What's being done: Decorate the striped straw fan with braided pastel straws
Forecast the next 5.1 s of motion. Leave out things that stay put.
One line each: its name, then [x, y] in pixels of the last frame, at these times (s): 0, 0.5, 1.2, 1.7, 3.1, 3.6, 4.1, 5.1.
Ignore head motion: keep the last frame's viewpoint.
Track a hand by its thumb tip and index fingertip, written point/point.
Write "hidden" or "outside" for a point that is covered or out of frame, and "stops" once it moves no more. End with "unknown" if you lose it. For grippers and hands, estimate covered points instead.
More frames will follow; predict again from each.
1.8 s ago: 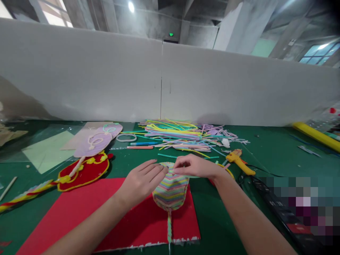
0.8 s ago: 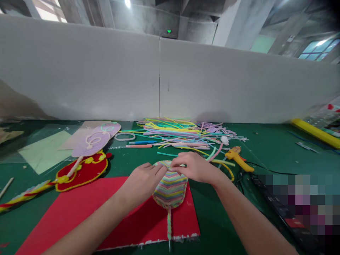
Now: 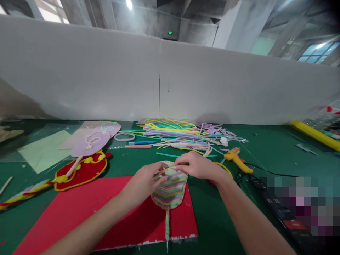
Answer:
braided pastel straw bundle: [190, 166] [189, 173] [190, 176] [192, 177] [190, 181] [198, 181] [195, 185] [197, 174]
left hand: [167, 176]/[169, 171] [165, 177]/[168, 175] [163, 187]/[165, 186] [176, 187]/[171, 194] [175, 187]/[170, 202] [170, 190]/[171, 190] [165, 189]/[170, 186] [168, 183]/[172, 180]
right hand: [176, 169]/[175, 173] [174, 175]/[180, 181] [176, 182]/[179, 186] [181, 182]/[180, 188] [182, 188]/[179, 190] [180, 184]/[183, 189] [178, 182]/[184, 188] [177, 176]/[180, 183]

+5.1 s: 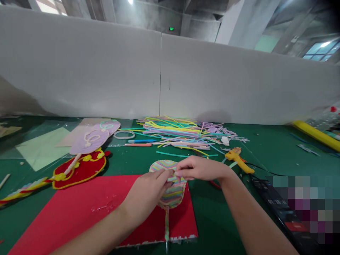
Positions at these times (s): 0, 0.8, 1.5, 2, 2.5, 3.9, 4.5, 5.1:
braided pastel straw bundle: [198, 174] [184, 174] [187, 172] [194, 172] [191, 175] [192, 165] [192, 174] [206, 209]
left hand: [168, 183]/[172, 179] [171, 185]/[169, 191] [170, 183]/[165, 195] [165, 178]/[165, 180] [160, 180]/[168, 177] [156, 162]/[157, 170] [151, 174]/[155, 182] [168, 198]/[174, 194]
right hand: [178, 176]/[181, 183] [180, 183]/[173, 185] [176, 181]/[170, 186] [173, 176]/[173, 180] [172, 174]/[175, 182] [187, 165]/[191, 173] [183, 174]/[182, 176] [188, 216]/[182, 217]

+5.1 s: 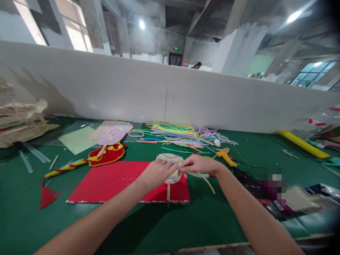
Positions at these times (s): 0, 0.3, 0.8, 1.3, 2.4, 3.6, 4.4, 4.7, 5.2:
striped pastel straw fan: [170, 169] [170, 169] [170, 169] [170, 169] [171, 166] [173, 155] [164, 144] stops
braided pastel straw bundle: [194, 174] [194, 178] [191, 171] [187, 154] [203, 160] [212, 160] [198, 156] [195, 158] [199, 157]
left hand: [171, 170]/[174, 168] [171, 175]/[176, 173] [171, 180]/[174, 185] [165, 161]/[168, 163] [163, 158]/[160, 152] [176, 170]/[176, 168] [173, 156]/[170, 160] stops
right hand: [182, 171]/[179, 177] [182, 176]/[180, 182] [181, 175]/[176, 177] [182, 159]/[181, 157] [185, 156]/[179, 161] [193, 153]/[187, 157] [189, 155]/[184, 162] [185, 156]/[179, 162] [189, 157]/[184, 165]

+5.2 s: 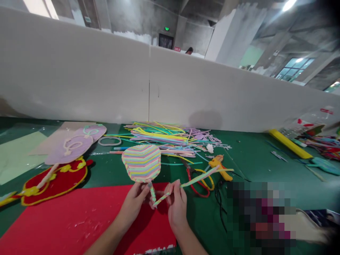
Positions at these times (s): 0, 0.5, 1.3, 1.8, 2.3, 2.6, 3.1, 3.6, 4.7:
striped pastel straw fan: [142, 164] [146, 167] [143, 166] [142, 170] [137, 164] [140, 166] [133, 169] [127, 185] [126, 183]
braided pastel straw bundle: [190, 183] [209, 185] [193, 182] [191, 185] [196, 184] [193, 184] [190, 181] [185, 176] [188, 179]
left hand: [153, 185]/[152, 185] [160, 197]/[158, 187] [160, 194]/[155, 183] [158, 192]/[154, 187] [157, 191]/[152, 177] [156, 191]/[154, 181] [160, 194]/[156, 189] [156, 216]/[157, 212] [154, 195]/[157, 196]
right hand: [178, 182]/[170, 195] [184, 183]/[176, 194] [184, 178]/[177, 189] [181, 179]/[176, 189] [172, 183]/[172, 188] [167, 186]/[168, 188] [164, 188]/[165, 188] [161, 193]/[164, 195] [164, 189]/[166, 191]

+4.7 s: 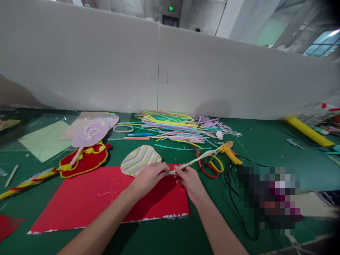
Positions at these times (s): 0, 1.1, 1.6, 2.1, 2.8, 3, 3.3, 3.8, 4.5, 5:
striped pastel straw fan: [141, 162] [143, 161] [143, 161] [142, 162] [131, 172] [133, 171] stops
braided pastel straw bundle: [198, 159] [202, 157] [200, 157] [197, 154] [193, 146] [191, 151] [193, 154] [199, 161] [196, 157] [191, 141]
left hand: [167, 173]/[169, 173] [172, 172]/[174, 169] [169, 173]/[174, 172] [171, 174]/[171, 179] [170, 182]/[167, 188] [171, 179]/[170, 184] [168, 181]/[170, 182] [171, 174]/[172, 177] [171, 173]/[171, 177] [170, 173]/[174, 171]
right hand: [176, 167]/[177, 170] [178, 166]/[178, 168] [177, 165]/[178, 168] [175, 168]/[176, 172] [169, 179]/[171, 178] [171, 175]/[172, 175] [172, 171]/[174, 174] [174, 168]/[177, 172] [174, 169]/[176, 171] [173, 167]/[171, 160]

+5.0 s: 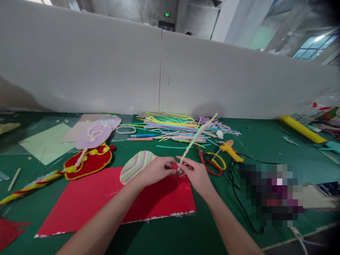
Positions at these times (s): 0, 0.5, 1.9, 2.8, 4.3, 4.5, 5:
braided pastel straw bundle: [195, 139] [174, 129] [177, 131] [159, 123] [150, 129] [138, 137] [162, 214]
left hand: [177, 171]/[180, 168] [177, 170]/[179, 169] [175, 163]/[175, 165] [175, 162]/[174, 162] [173, 162]/[173, 164] [172, 163]/[173, 167] [170, 177]/[178, 172]
right hand: [179, 165]/[176, 158] [178, 163]/[180, 161] [175, 169]/[175, 170] [177, 168]/[174, 170] [176, 168]/[176, 171] [178, 167]/[178, 170] [179, 167]/[179, 170]

